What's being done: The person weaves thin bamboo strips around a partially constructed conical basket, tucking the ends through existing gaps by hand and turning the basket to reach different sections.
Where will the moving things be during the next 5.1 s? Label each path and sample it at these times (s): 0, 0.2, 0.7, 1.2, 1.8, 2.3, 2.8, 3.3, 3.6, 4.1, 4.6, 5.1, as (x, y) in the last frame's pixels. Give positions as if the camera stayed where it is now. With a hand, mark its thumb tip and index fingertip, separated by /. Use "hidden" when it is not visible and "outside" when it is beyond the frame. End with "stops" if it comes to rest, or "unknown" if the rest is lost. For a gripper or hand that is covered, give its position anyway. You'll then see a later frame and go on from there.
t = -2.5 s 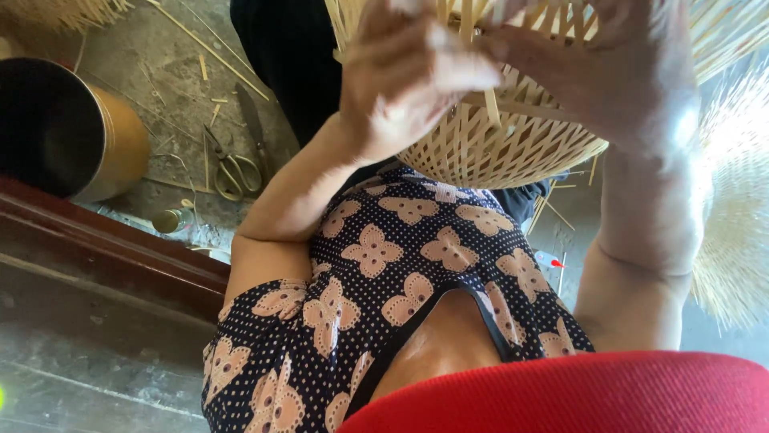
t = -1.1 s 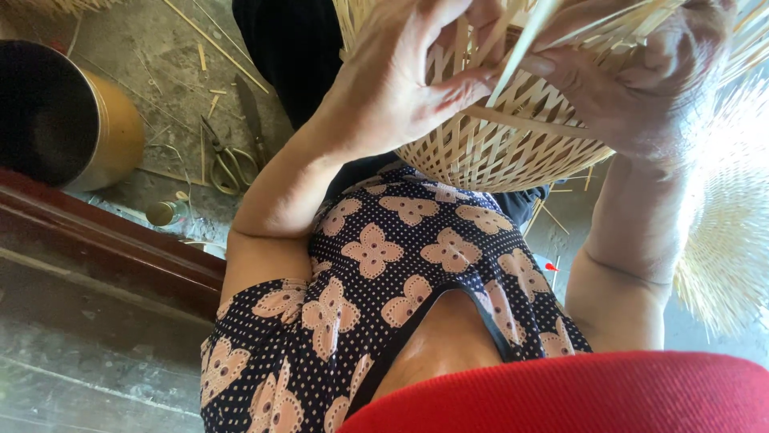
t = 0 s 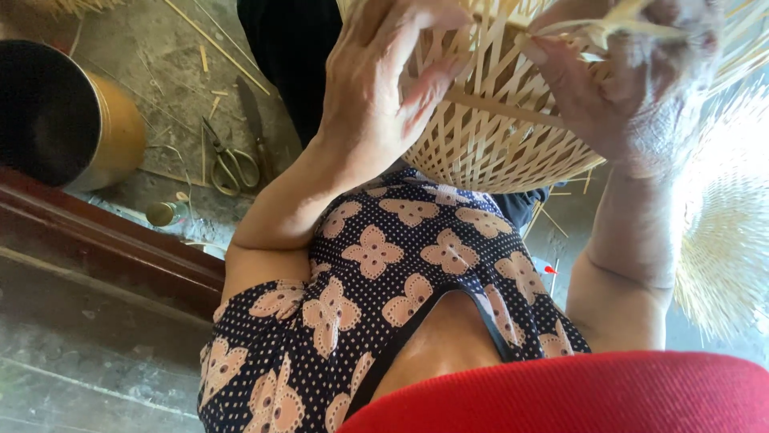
woven bamboo basket: (511, 75) (511, 73) (508, 72) (522, 75) (519, 78) (512, 76) (531, 93) (524, 72) (510, 75) (534, 82) (534, 73) (546, 75)
left hand: (454, 60)/(445, 13) (459, 67)/(458, 10) (463, 65)/(439, 73) (488, 94)/(505, 87) (497, 73)/(486, 29) outside (343, 42)/outside (364, 20)/outside (481, 90)/(470, 83) (534, 88)/(530, 73) (529, 93)/(556, 37) (531, 83)/(572, 6)
right hand: (549, 68)/(614, 26) (548, 68)/(608, 10) (550, 63)/(583, 6) (533, 71)/(556, 11) unknown

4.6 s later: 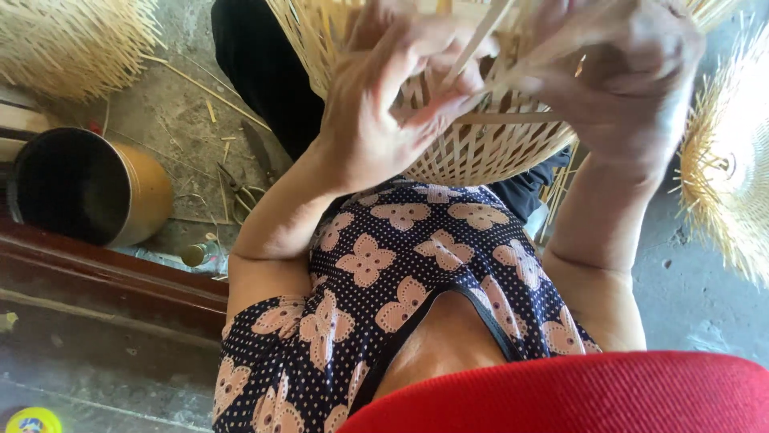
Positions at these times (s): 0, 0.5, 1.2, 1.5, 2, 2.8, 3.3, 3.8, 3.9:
left hand: (478, 88)/(476, 34) (486, 77)/(492, 1) (492, 103)/(496, 76) (498, 84)/(482, 74) (468, 84)/(466, 45) (473, 69)/(456, 43) (433, 45)/outside (442, 61)/outside (442, 61)/(425, 3)
right hand: (522, 76)/(542, 46) (577, 102)/(586, 86) (505, 29)/(532, 19) (531, 53)/(541, 56) (505, 42)/(525, 45) (514, 48)/(533, 25) (535, 31)/(550, 4) (535, 31)/(548, 11) (534, 28)/(545, 11)

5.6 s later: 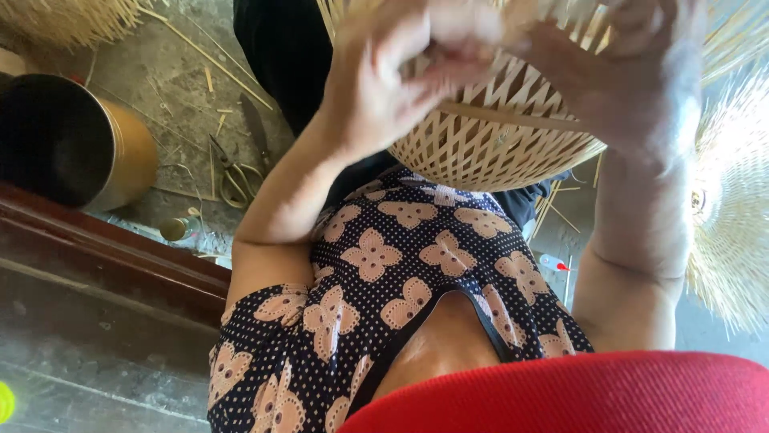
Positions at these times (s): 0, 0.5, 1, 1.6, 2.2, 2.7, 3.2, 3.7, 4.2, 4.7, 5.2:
woven bamboo basket: (505, 75) (499, 71) (514, 79) (509, 81) (502, 76) (516, 87) (521, 68) (527, 70) (528, 63) (510, 64) (529, 65)
left hand: (486, 63)/(481, 40) outside outside outside outside outside outside (506, 57)/(547, 10) (535, 67)/(576, 27) (551, 51)/(571, 37) (573, 90)/(587, 79)
right hand: (539, 44)/outside (708, 99)/outside (672, 91)/(715, 53) (697, 76)/(728, 61) (752, 121)/(759, 92) (628, 59)/(631, 52) (659, 67)/(728, 27) (557, 86)/(578, 80) (590, 83)/(619, 68) (574, 66)/(597, 59) (572, 78)/(602, 67)

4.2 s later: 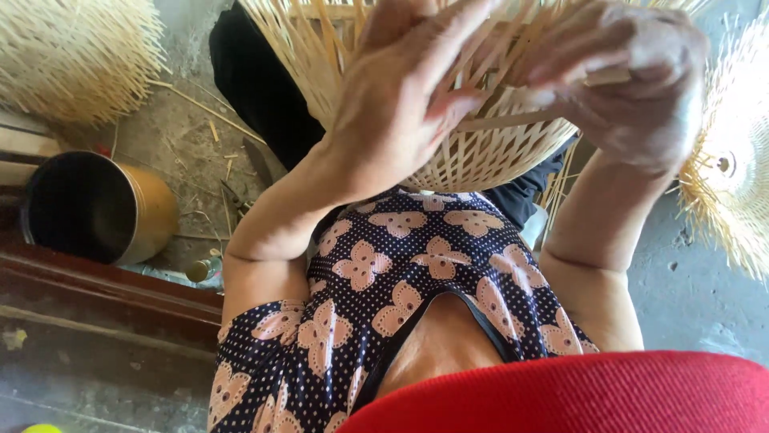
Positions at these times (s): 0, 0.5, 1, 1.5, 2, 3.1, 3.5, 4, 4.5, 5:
woven bamboo basket: (463, 75) (453, 77) (464, 77) (457, 80) (470, 77) (464, 77) (462, 75) (448, 79) (458, 79) (447, 80)
left hand: (474, 76)/(494, 37) (486, 59)/(496, 45) (509, 92)/(513, 81) (497, 108)/(509, 86) (502, 92)/(524, 81) (505, 79)/(535, 57) (503, 68)/(538, 52) (508, 86)/(537, 10) (504, 80)/(528, 20) (509, 72)/(515, 4)
right hand: (526, 82)/(543, 65) (520, 66)/(537, 57) (513, 79)/(539, 64) (525, 81)/(541, 74) (548, 62)/(561, 59) (596, 56)/(613, 55) (568, 57)/(592, 53) (564, 88)/(577, 68) (564, 68)/(572, 42) (534, 67)/(565, 41)

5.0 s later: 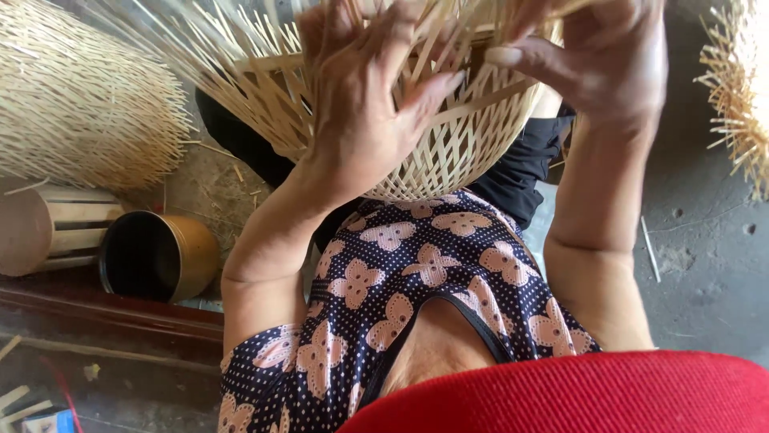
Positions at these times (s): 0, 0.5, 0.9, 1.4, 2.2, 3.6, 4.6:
woven bamboo basket: (396, 87) (387, 90) (383, 85) (391, 85) (392, 92) (376, 101) (382, 98)
left hand: (459, 63)/(434, 1) (450, 82)/(411, 14) (443, 64)/(432, 73) (431, 85)/outside (418, 85)/(399, 90) (410, 77)/(384, 46) (386, 95)/(353, 82)
right hand: (485, 51)/(508, 19) (463, 68)/(483, 35) (462, 41)/outside (459, 29)/outside (421, 53)/outside (450, 44)/outside (440, 64)/outside

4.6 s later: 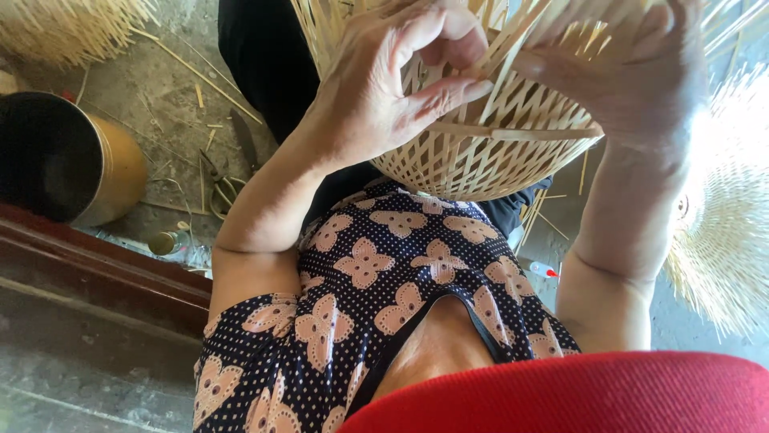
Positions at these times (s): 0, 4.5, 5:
right hand: (542, 74)/outside (614, 129)/(609, 88) (563, 136)/(579, 117)

